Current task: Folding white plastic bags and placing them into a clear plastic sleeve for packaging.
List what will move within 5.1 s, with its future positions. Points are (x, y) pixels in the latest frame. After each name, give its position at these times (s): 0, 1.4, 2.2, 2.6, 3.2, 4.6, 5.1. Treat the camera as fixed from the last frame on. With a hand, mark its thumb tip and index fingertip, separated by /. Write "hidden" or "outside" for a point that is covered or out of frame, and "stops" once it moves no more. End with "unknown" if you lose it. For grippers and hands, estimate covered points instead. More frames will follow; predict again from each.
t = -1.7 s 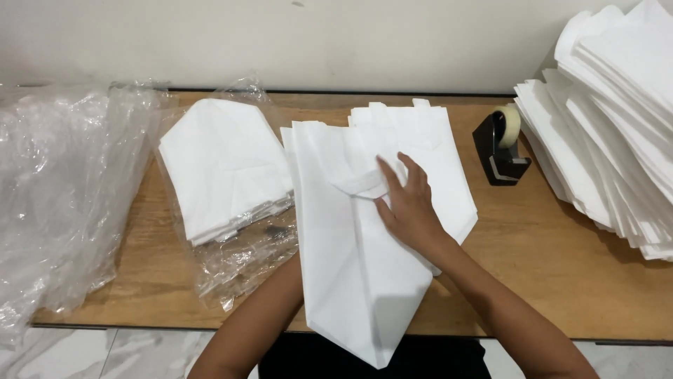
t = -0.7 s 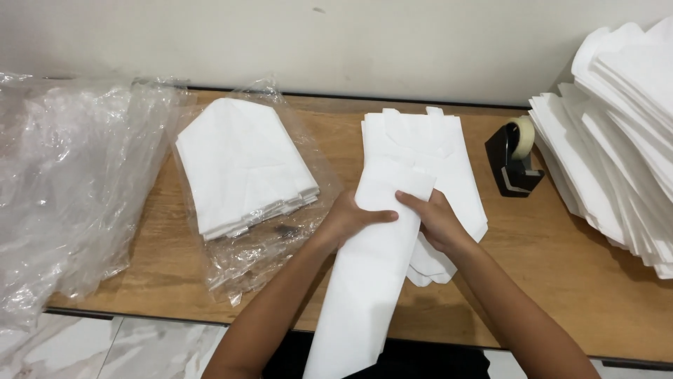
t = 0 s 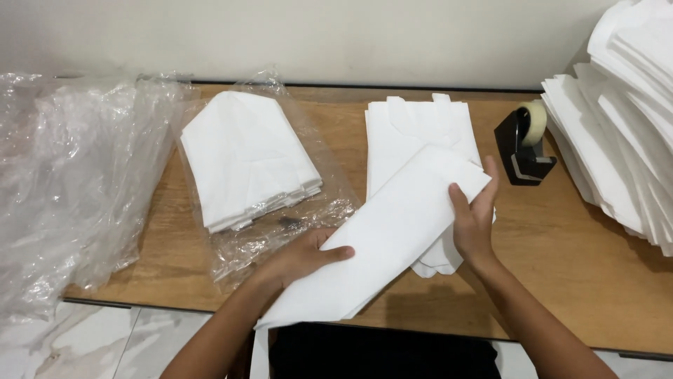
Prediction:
white folded bag with handles: (381, 238) (364, 227) (362, 252) (354, 253) (356, 256) (350, 257) (361, 257)
left hand: (352, 251)/(351, 247) (380, 269)/(390, 244) (342, 255)/(322, 215) (289, 243)/(247, 215) (325, 291)/(341, 268) (394, 277)/(380, 229) (320, 266)/(325, 247)
right hand: (447, 192)/(487, 164) (402, 247)/(388, 234) (411, 273)/(368, 267) (420, 267)/(368, 264) (403, 294)/(376, 247) (386, 291)/(386, 231) (417, 270)/(404, 253)

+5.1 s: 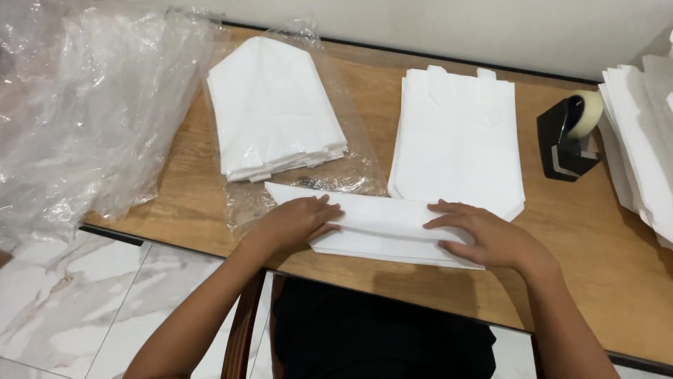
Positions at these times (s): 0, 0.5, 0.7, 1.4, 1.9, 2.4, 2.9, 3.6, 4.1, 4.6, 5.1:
white folded bag with handles: (383, 226) (384, 199) (384, 196) (387, 221) (385, 226) (381, 225) (382, 221) stops
left hand: (339, 229)/(345, 211) (342, 208)/(352, 181) (349, 218)/(356, 180) (387, 260)/(407, 221) (359, 235)/(356, 192) (414, 269)/(425, 226) (366, 237)/(354, 192) (363, 238)/(354, 190) (349, 276)/(361, 204) (334, 176)/(336, 131) (366, 217)/(377, 189)
right hand: (441, 247)/(428, 228) (451, 179)/(441, 170) (416, 210)/(412, 182) (405, 261)/(408, 206) (405, 269)/(409, 209) (405, 268)/(414, 205) (437, 244)/(430, 212) (494, 206)/(495, 181) (468, 276)/(439, 246) (477, 179)/(483, 163) (434, 230)/(439, 198)

